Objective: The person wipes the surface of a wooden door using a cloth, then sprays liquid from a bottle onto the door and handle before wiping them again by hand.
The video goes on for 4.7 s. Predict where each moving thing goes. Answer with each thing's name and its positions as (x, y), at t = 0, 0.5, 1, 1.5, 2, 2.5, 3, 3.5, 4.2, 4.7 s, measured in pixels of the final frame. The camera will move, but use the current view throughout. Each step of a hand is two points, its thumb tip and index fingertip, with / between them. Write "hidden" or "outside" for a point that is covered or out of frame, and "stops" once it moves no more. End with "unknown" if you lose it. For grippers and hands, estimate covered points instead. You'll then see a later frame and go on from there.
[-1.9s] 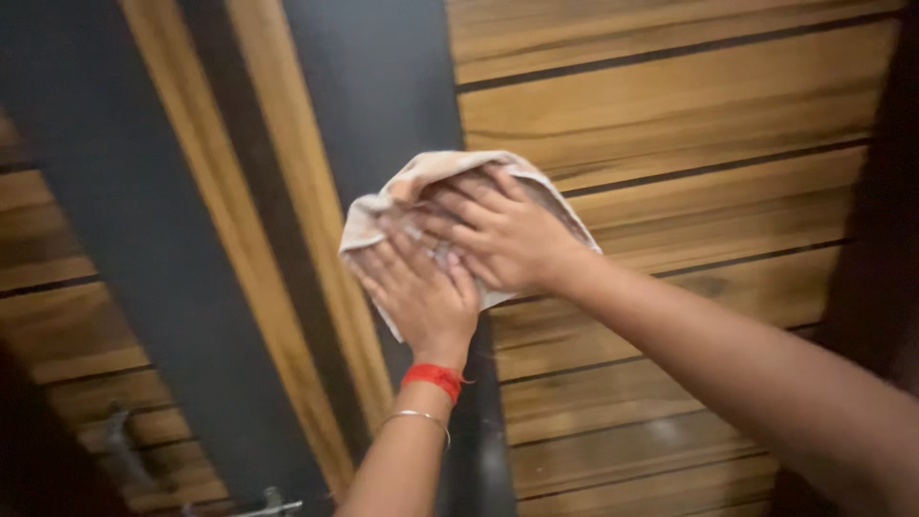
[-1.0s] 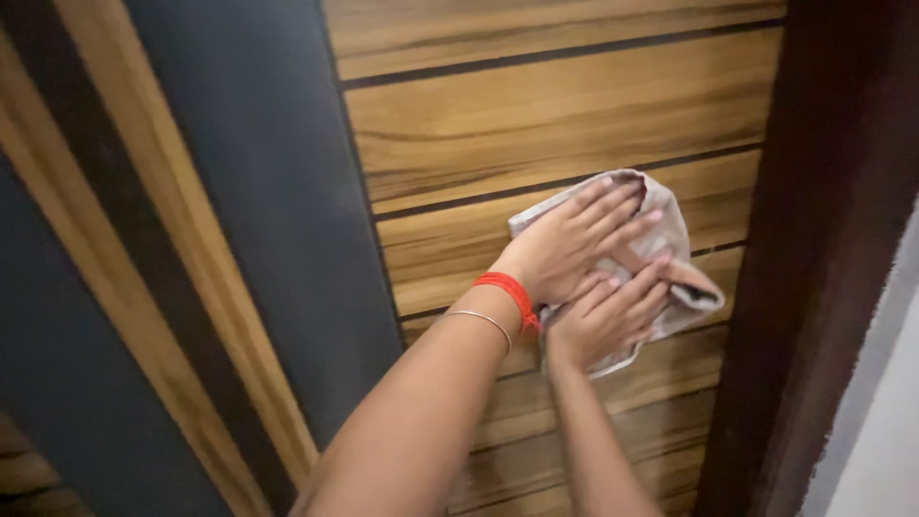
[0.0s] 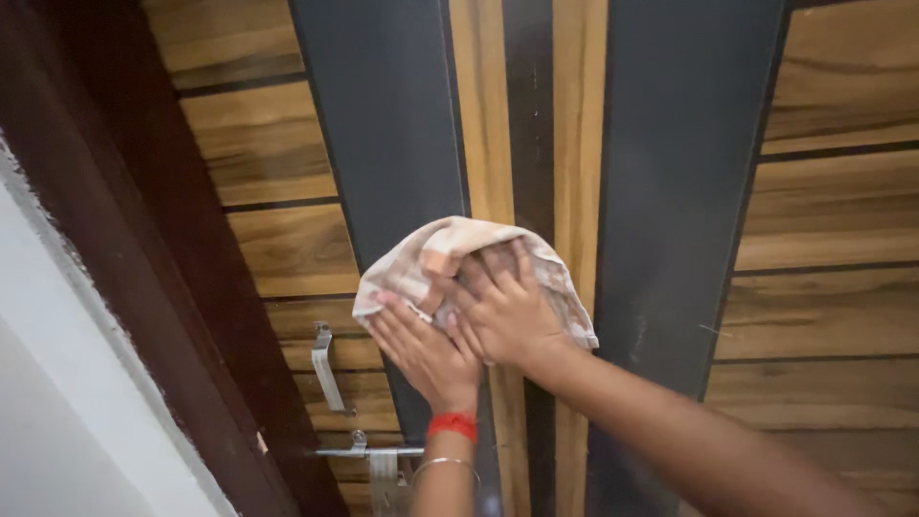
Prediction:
beige patterned cloth: (467, 280) (650, 239) outside outside outside outside outside outside outside outside
left hand: (451, 309)/(384, 293) (620, 265)/(560, 223) outside outside outside outside outside outside outside outside
right hand: (456, 310)/(438, 261) (639, 278)/(624, 228) outside outside outside outside outside outside outside outside

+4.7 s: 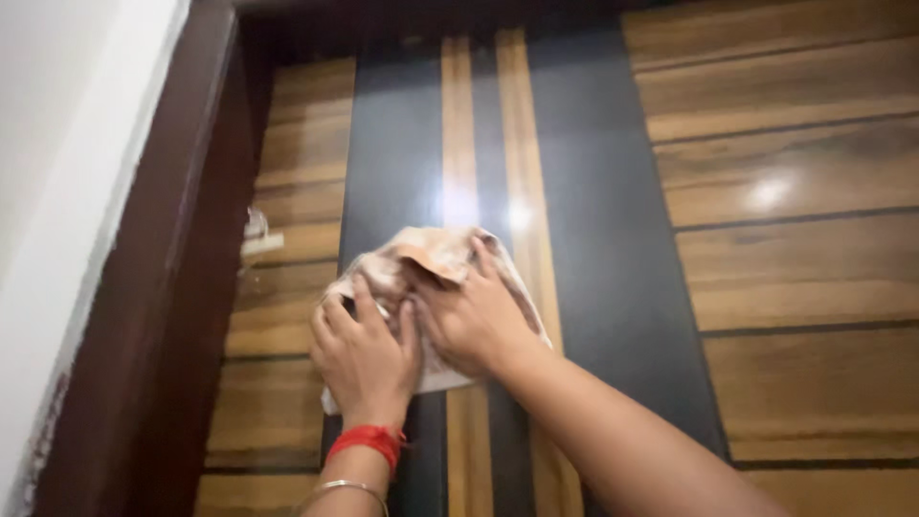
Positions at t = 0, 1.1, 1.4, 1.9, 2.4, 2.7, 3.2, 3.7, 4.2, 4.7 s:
beige patterned cloth: (428, 304) (746, 140) (734, 72) (514, 104) (746, 59) outside (658, 63) (384, 238) (465, 240) (815, 164)
left hand: (405, 301)/(354, 269) (566, 188)/(523, 130) (542, 140)/(496, 98) (515, 138)/(483, 105) (525, 144)/(479, 102) (524, 145)/(479, 103) (455, 161)/(425, 122) (341, 91)/(282, 55) (375, 159)/(318, 126) (435, 234)/(376, 200)
right hand: (417, 306)/(400, 261) (722, 107)/(777, 76) (707, 56)/(776, 23) (481, 104)/(463, 88) (704, 42)/(723, 24) (885, 20)/outside (622, 68)/(654, 72) (336, 225)/(332, 205) (429, 226)/(416, 172) (805, 142)/(813, 130)

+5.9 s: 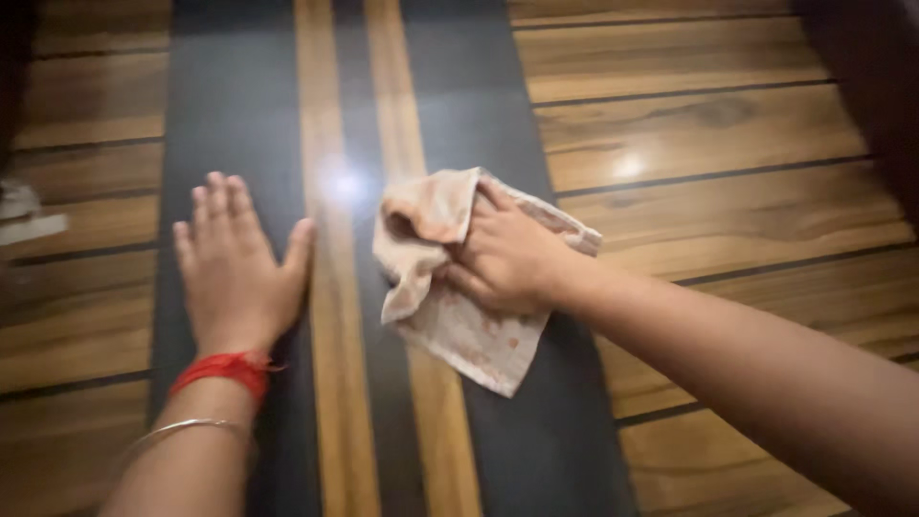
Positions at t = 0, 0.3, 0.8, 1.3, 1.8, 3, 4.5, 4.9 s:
beige patterned cloth: (467, 273) (746, 196) (841, 235) (717, 223) (532, 307) outside outside hidden
left hand: (310, 223)/(229, 176) (306, 247)/(240, 203) (394, 298)/(331, 266) (410, 313)/(346, 276) (392, 323)/(353, 279) outside outside unknown
right hand: (440, 265)/(416, 212) (725, 174)/(733, 131) (835, 202)/(857, 197) (688, 185)/(735, 147) (485, 292)/(500, 219) outside unknown

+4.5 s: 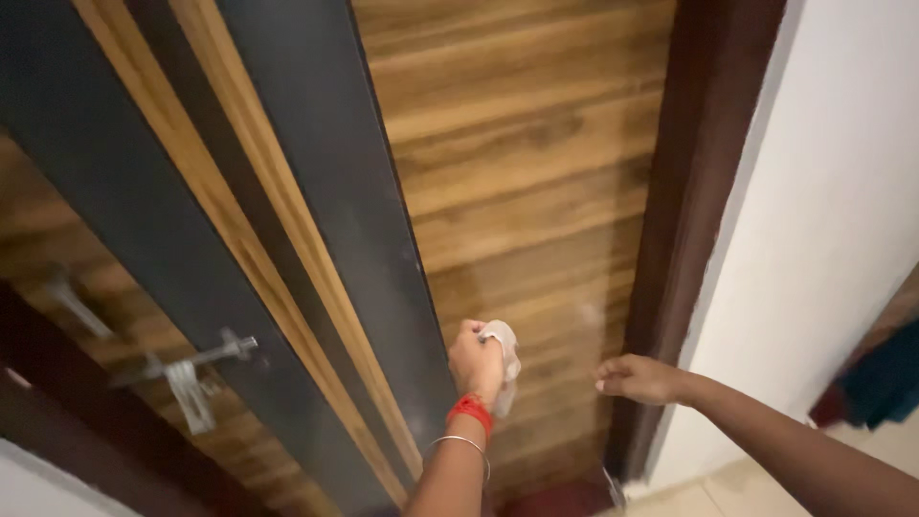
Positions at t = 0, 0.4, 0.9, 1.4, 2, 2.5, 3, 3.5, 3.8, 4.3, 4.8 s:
beige patterned cloth: (501, 359) (510, 418) (476, 366) (455, 319) (420, 313) (381, 344) (357, 341) (335, 401) (234, 290) (238, 49) outside
clear spray bottle with blue nozzle: hidden (547, 513) (547, 513) (547, 513) (524, 292) (506, 332) (459, 309) (477, 290) (421, 165) outside outside
left hand: (489, 330)/(483, 326) (502, 396)/(493, 393) (462, 355)/(465, 350) (441, 318)/(441, 305) (404, 309)/(403, 297) (373, 333)/(352, 309) (320, 303)/(317, 299) (306, 329)/(308, 337) (185, 160)/(199, 180) outside outside
right hand: (599, 382)/(596, 374) (590, 446)/(587, 444) (562, 390)/(559, 375) (526, 354)/(516, 308) (538, 355)/(525, 299) (508, 366)/(498, 314) (423, 332)/(434, 270) (409, 268)/(418, 228) (302, 76)/(321, 99) outside outside

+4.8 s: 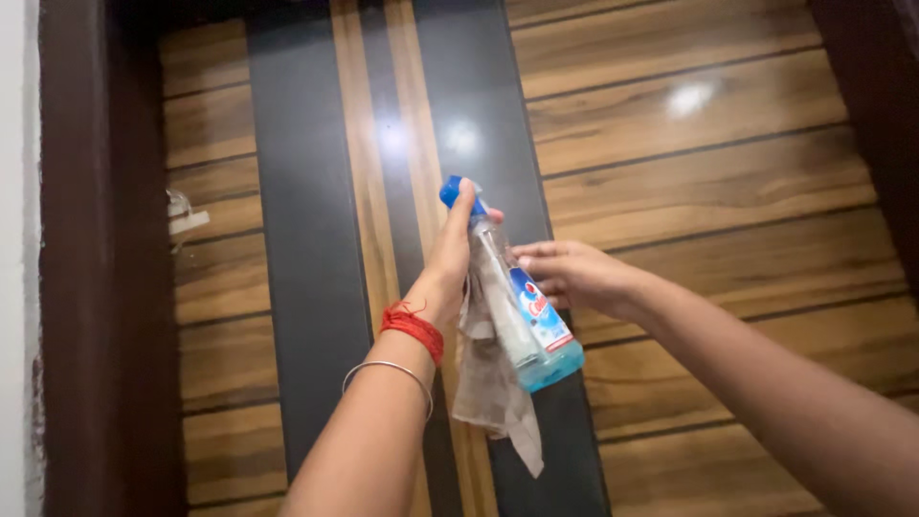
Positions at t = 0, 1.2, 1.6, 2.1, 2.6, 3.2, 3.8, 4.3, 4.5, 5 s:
beige patterned cloth: (488, 373) (587, 192) (491, 180) (503, 317) (451, 209) (541, 165) (461, 177) (358, 353) (426, 222) (249, 381)
clear spray bottle with blue nozzle: (511, 290) (359, 305) (337, 316) (322, 324) (327, 325) (243, 338) (192, 322) (129, 340) (149, 343) (128, 365)
left hand: (463, 185)/(494, 217) (408, 221)/(396, 259) (357, 218)/(373, 241) (312, 221)/(350, 241) (309, 222)/(345, 246) (257, 212)/(287, 260) (224, 197)/(253, 258) (150, 219)/(181, 271) (163, 232)/(195, 280) (131, 245)/(169, 291)
right hand: (526, 252)/(506, 256) (558, 114)/(563, 136) (453, 201)/(472, 140) (505, 356)/(484, 325) (421, 243)/(425, 190) (506, 176)/(529, 125) (408, 186)/(438, 138) (358, 405)/(337, 385) (402, 248)/(398, 205) (249, 440)/(217, 406)

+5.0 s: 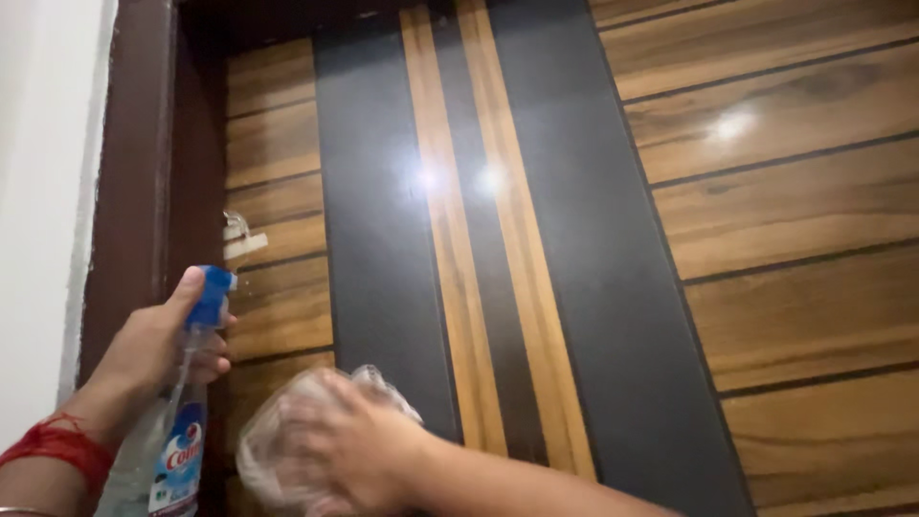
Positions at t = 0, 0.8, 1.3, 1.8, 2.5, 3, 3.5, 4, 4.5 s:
beige patterned cloth: (313, 438) (518, 271) (781, 252) (638, 204) (757, 150) (674, 182) outside (619, 246) (667, 239)
clear spray bottle with blue nozzle: (175, 416) (397, 348) (457, 360) (452, 358) (452, 353) (445, 357) (450, 358) (453, 363) (492, 324)
left hand: (191, 269)/(226, 325) (367, 219)/(413, 256) (438, 230)/(474, 273) (419, 235)/(467, 274) (414, 236)/(468, 274) (405, 238)/(460, 276) (408, 242)/(463, 278) (409, 243)/(460, 271) (476, 200)/(492, 252)
right hand: (314, 516)/(275, 470) (488, 318)/(482, 268) (760, 291)/(742, 239) (610, 239)/(608, 202) (711, 140)/(730, 128) (664, 225)/(631, 189) (898, 171)/outside (607, 276)/(606, 242) (662, 286)/(636, 248)

